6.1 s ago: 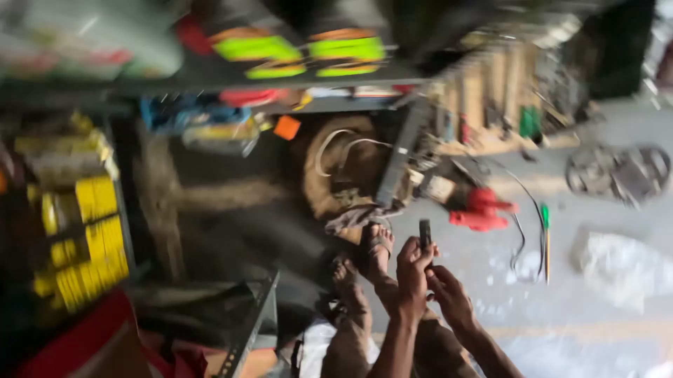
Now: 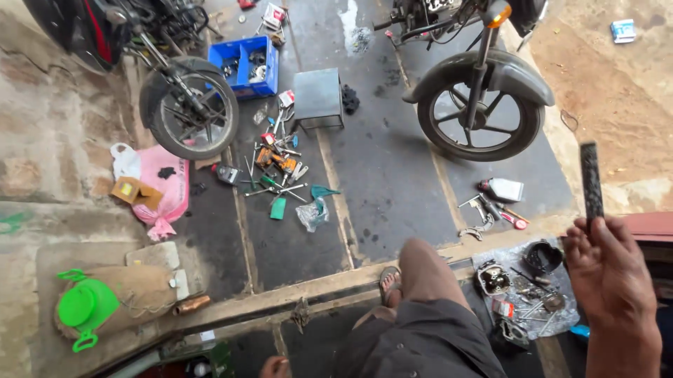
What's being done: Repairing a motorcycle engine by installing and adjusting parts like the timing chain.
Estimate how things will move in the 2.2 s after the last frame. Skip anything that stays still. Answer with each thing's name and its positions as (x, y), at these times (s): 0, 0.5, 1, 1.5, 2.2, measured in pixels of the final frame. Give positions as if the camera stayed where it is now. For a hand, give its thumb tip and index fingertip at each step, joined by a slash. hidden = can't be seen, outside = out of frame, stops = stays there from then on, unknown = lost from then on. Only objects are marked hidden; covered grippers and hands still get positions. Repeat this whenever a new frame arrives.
flat dark metal scraper blade: (592, 187) (465, 134) (451, 83) (443, 111) hidden
left hand: (296, 348)/(295, 349) (314, 262)/(312, 264) (281, 158)/(282, 161) (283, 62)/(284, 61) (298, 68)/(299, 72)
right hand: (600, 220)/(598, 223) (474, 137)/(474, 138) (456, 86)/(457, 89) (450, 122)/(449, 121) (403, 127)/(400, 132)

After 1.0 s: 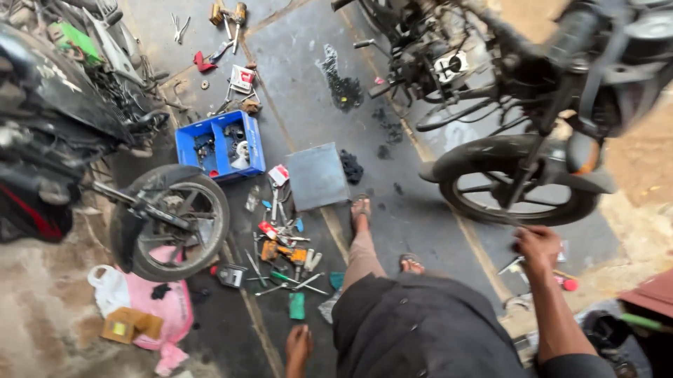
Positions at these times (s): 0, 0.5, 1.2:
flat dark metal scraper blade: (512, 223) (491, 227) hidden
left hand: (308, 324)/(309, 324) (286, 205)/(286, 202) (302, 198)/(302, 198)
right hand: (521, 230)/(522, 230) (505, 246)/(504, 244) (457, 279)/(451, 279)

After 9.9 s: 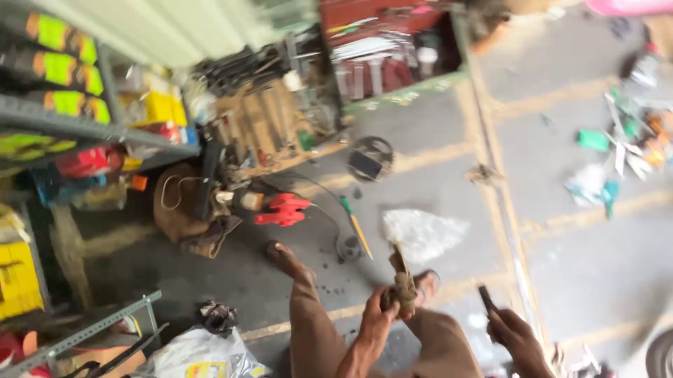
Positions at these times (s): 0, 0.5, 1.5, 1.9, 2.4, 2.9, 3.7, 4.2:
flat dark metal scraper blade: (488, 300) outside outside outside outside hidden hidden hidden
olive-brown rag: (402, 286) outside outside outside outside outside outside outside
left hand: (399, 301)/(397, 287) outside outside outside outside outside outside outside
right hand: (497, 316)/(492, 323) outside outside outside outside outside outside outside

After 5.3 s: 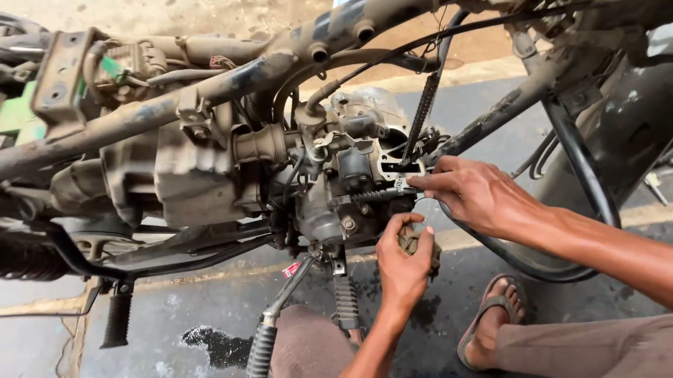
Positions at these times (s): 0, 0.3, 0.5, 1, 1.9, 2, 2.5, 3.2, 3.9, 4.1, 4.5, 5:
flat dark metal scraper blade: (408, 184) (406, 177) (401, 172) (404, 172) (406, 175) (405, 176) (403, 172) (394, 175) stops
olive-brown rag: (421, 250) (429, 246) (431, 246) (439, 245) (437, 253) (438, 254) (440, 256) (434, 255) stops
left hand: (429, 229)/(421, 224) (440, 224)/(425, 198) (440, 222)/(427, 194) (446, 221)/(438, 193) (429, 222)/(424, 189) (428, 223)/(423, 191) (427, 224)/(421, 190) (425, 226)/(416, 186) (422, 227)/(416, 193) stops
right hand: (435, 195)/(407, 178) (429, 189)/(403, 174) (436, 184)/(400, 171) (441, 188)/(403, 172) (442, 188)/(399, 176) (441, 190)/(398, 178) (438, 188)/(399, 175) (433, 189)/(393, 175) stops

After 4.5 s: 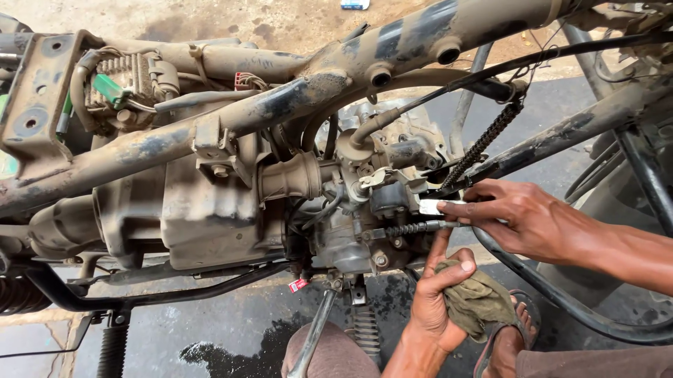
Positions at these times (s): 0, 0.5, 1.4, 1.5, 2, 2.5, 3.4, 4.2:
flat dark metal scraper blade: (436, 207) (433, 207) (426, 200) (427, 203) (523, 298) outside (438, 322) (491, 331)
olive-brown rag: (477, 301) (477, 300) (478, 296) (479, 297) (460, 328) outside (529, 371) (531, 210)
left hand: (468, 266)/(458, 215) (466, 265)/(457, 220) (470, 263)/(456, 216) (469, 263)/(454, 220) (438, 338)/(441, 314) outside/(497, 362) (509, 343)/(506, 334) (467, 181)/(446, 163)
right hand: (474, 225)/(434, 204) (473, 224)/(429, 202) (463, 219)/(427, 196) (465, 220)/(429, 198) (542, 318)/(518, 278) outside/(557, 376) (438, 339)/(431, 314) (548, 191)/(564, 173)

